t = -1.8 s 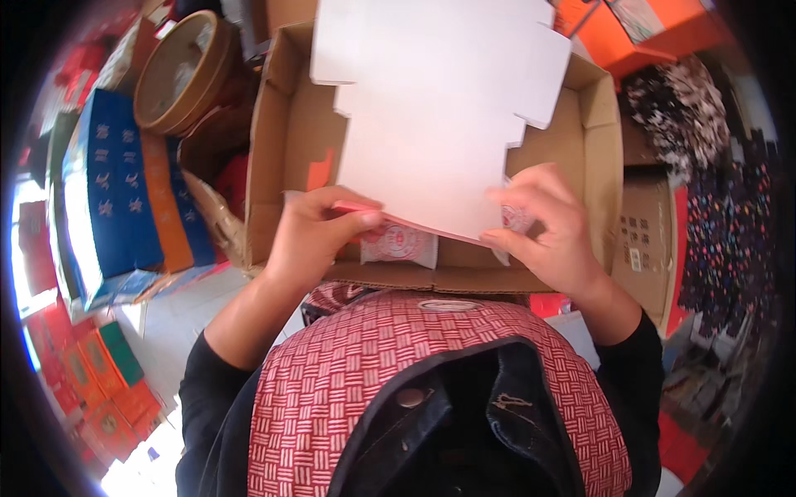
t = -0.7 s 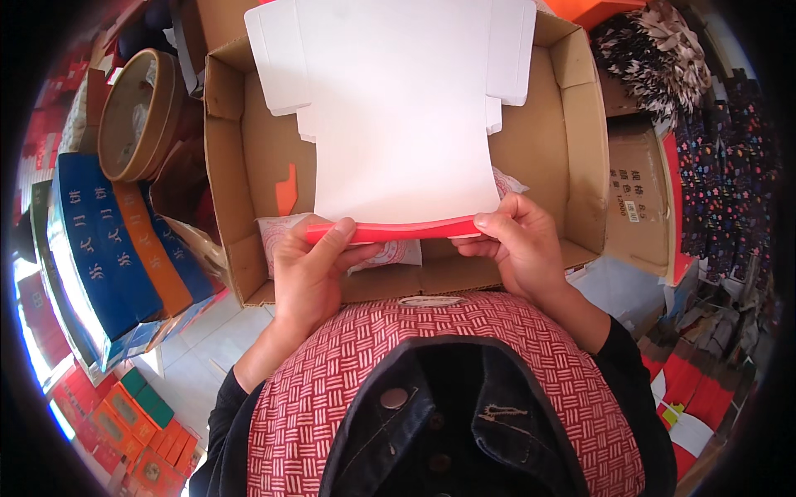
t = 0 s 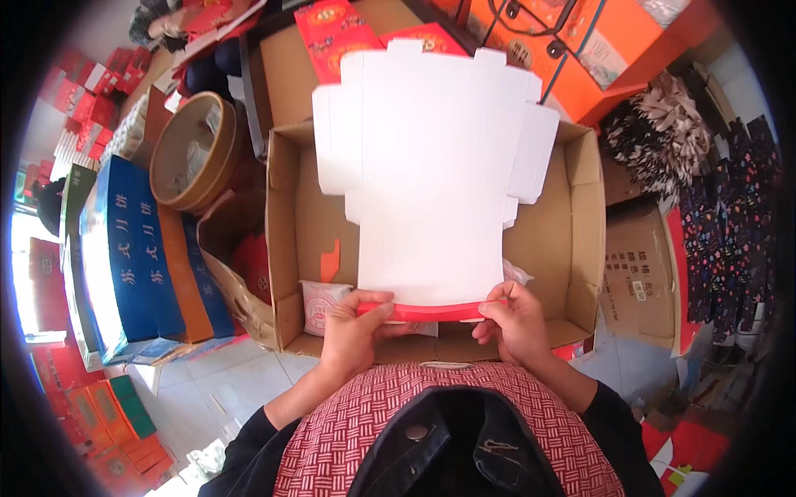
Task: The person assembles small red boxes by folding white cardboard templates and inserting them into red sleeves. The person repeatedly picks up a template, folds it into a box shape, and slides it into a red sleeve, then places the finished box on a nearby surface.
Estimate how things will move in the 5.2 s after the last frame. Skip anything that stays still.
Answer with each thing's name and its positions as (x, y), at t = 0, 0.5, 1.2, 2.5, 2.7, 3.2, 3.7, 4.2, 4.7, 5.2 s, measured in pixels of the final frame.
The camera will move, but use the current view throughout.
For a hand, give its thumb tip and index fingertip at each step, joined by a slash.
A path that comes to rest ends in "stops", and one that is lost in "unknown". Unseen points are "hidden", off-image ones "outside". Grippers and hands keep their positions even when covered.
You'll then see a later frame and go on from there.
stack of white box templates: (432, 180) (429, 190) (429, 198) (424, 192) (428, 189) (429, 200) (429, 192) (420, 200) (420, 201) (420, 211)
left hand: (386, 302)/(387, 292) (348, 56)/(341, 53) (386, 92)/(392, 82) (387, 87)/(372, 86) (379, 87)/(373, 85) (383, 87)/(380, 86) (383, 89)/(379, 84) (382, 84)/(377, 71) (382, 78)/(374, 75) (384, 93)/(381, 79)
right hand: (484, 300)/(488, 298) (513, 50)/(517, 36) (479, 92)/(469, 91) (408, 62)/(401, 52) (394, 66)/(396, 62) (400, 93)/(391, 80) (489, 79)/(487, 67) (495, 75)/(480, 50) (483, 36)/(475, 59) (490, 101)/(482, 95)

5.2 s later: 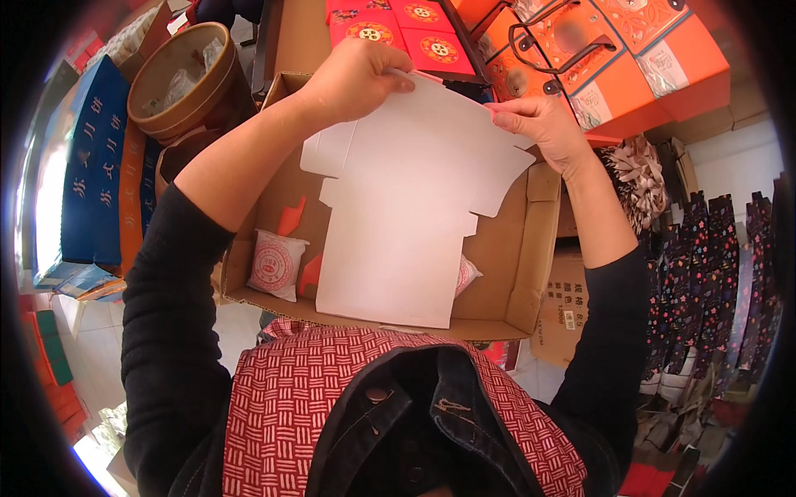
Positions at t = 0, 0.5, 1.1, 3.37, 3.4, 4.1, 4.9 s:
stack of white box templates: (400, 196) (400, 187) (393, 204) (396, 150) stops
red and white folding box: hidden hidden hidden (396, 240) (399, 244) (377, 272) (368, 276)
left hand: (404, 83)/(404, 69) (394, 48)/(395, 22) (323, 300)/(324, 281) (354, 243)/(359, 236) (357, 241)/(361, 233) (341, 262)/(352, 259) (340, 268)/(351, 262)
right hand: (492, 117)/(484, 111) (535, 80)/(538, 62) (406, 314)/(414, 300) (409, 159)/(383, 182) (394, 166)/(376, 191) (356, 235)/(346, 234) (355, 236)/(345, 217)

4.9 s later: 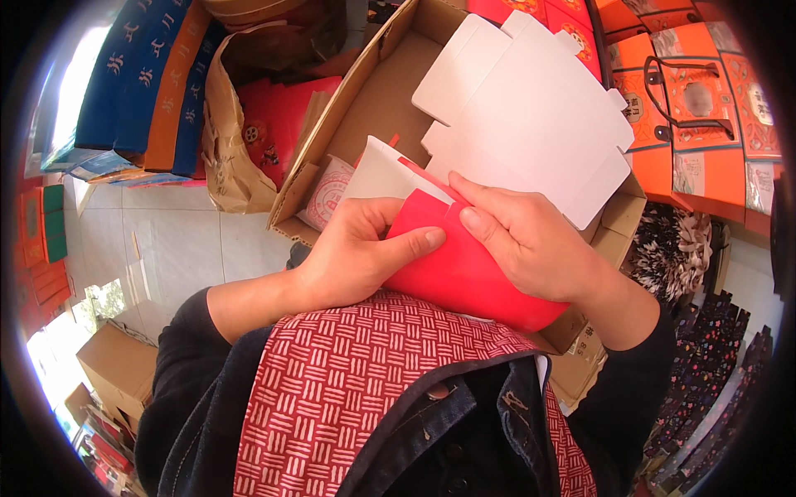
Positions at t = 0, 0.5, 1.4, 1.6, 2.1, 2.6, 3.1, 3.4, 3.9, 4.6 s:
red and white folding box: (463, 255) (450, 260) (441, 259) (439, 260) (439, 259) (473, 222) (560, 121) (482, 100) (471, 94) (469, 97)
left hand: (437, 236)/(443, 230) (428, 229)/(427, 232) (423, 206)/(431, 212) (430, 207)/(442, 211) (427, 200)/(433, 212) (401, 102)/(411, 118) (559, 337)/(587, 278) (484, 198)/(484, 163) (467, 189)/(465, 151) (472, 190)/(470, 153)
right hand: (471, 209)/(456, 178) (468, 220)/(449, 189) (485, 243)/(457, 197) (491, 245)/(460, 201) (487, 251)/(454, 200) (591, 327)/(591, 213) (560, 213)/(575, 155) (482, 210)/(531, 152) (519, 173)/(519, 142) (521, 183)/(533, 140)

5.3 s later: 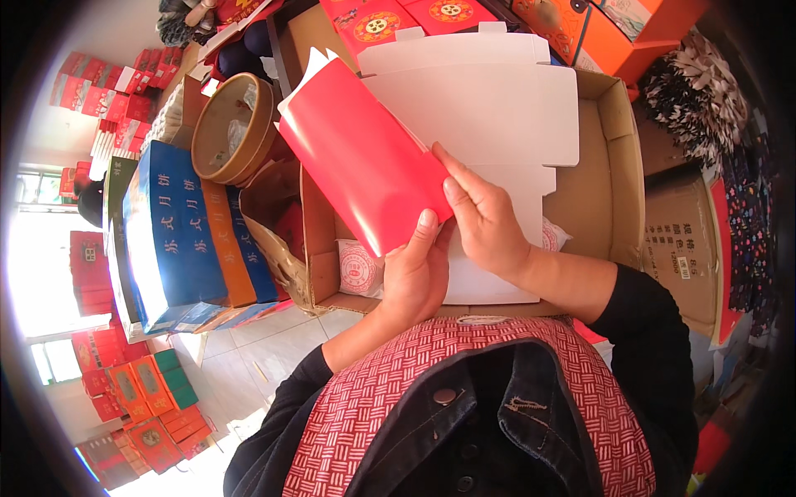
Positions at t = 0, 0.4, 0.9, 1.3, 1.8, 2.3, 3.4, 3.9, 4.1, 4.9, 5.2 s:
red and white folding box: (366, 158) (364, 159) (366, 157) (415, 147) (451, 175) (473, 176) (477, 186) (473, 183) (473, 184) (483, 182) (475, 183)
left hand: (426, 210)/(423, 181) (426, 211)/(425, 184) (432, 213)/(432, 185) (468, 238)/(482, 221) (418, 152)/(355, 93) (416, 103)/(432, 95) (436, 113)/(437, 106) (436, 119)/(409, 77) (440, 123)/(419, 80) (431, 116)/(424, 107) (440, 118)/(418, 107)
right hand: (450, 180)/(438, 145) (448, 191)/(439, 151) (429, 197)/(433, 143) (446, 182)/(436, 147) (490, 180)/(501, 116) (522, 104)/(505, 90) (461, 96)/(451, 93) (468, 96)/(440, 86) (473, 91)/(450, 83) (526, 87)/(512, 86) (506, 85)/(505, 88)

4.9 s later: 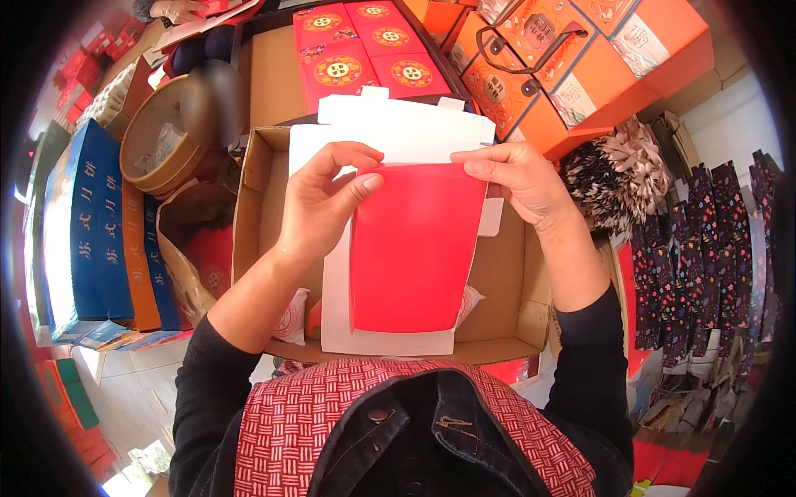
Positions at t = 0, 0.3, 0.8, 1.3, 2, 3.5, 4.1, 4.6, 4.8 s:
red and white folding box: (413, 246) (405, 246) (396, 246) (394, 242) (396, 247) (223, 196) (352, 174) (401, 270) (403, 276)
white and pink wrapped mooncake: (292, 318) (292, 318) (292, 318) (292, 318) (292, 318) (289, 117) hidden hidden hidden
left hand: (379, 179)/(374, 169) (385, 182)/(366, 167) (381, 181)/(369, 168) (402, 191)/(410, 166) (381, 180)/(383, 166) (163, 272)/(183, 244) (280, 266)/(310, 227) (363, 228)/(353, 177) (373, 227)/(378, 192)
right hand: (468, 165)/(453, 160) (451, 160)/(447, 161) (461, 168)/(438, 160) (455, 161)/(452, 162) (450, 181)/(451, 180) outside/(407, 33) (381, 224)/(431, 132) (431, 259)/(464, 191) (472, 227)/(448, 195)

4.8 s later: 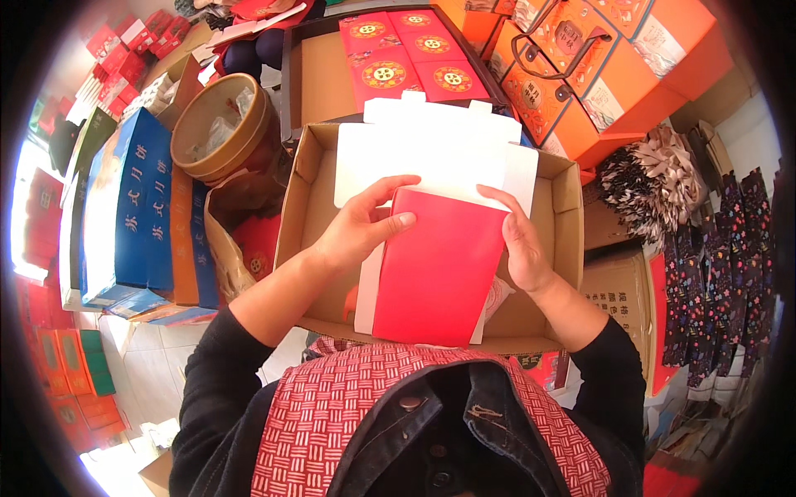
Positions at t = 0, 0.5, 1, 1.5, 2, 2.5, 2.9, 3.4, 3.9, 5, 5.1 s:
red and white folding box: (438, 261) (432, 254) (433, 257) (439, 257) (440, 261) (440, 263) (437, 270) (429, 263) (465, 147) (530, 280) (530, 277)
left hand: (412, 213)/(419, 183) (403, 198)/(416, 182) (411, 212)/(404, 180) (415, 218)/(399, 174) (413, 205)/(415, 193) (409, 203)/(412, 192) (439, 224)/(417, 197) (414, 192)/(411, 193) (379, 171)/(394, 163) (391, 268)/(408, 245) (390, 269)/(406, 247)
right hand: (503, 218)/(483, 189) (495, 199)/(492, 174) (437, 190)/(425, 181) (435, 193)/(419, 179) (492, 196)/(475, 186) (474, 191)/(463, 193) (499, 206)/(475, 208) (489, 228)/(466, 212) (469, 212)/(464, 167) (528, 292)/(534, 292) (526, 290)/(532, 290)

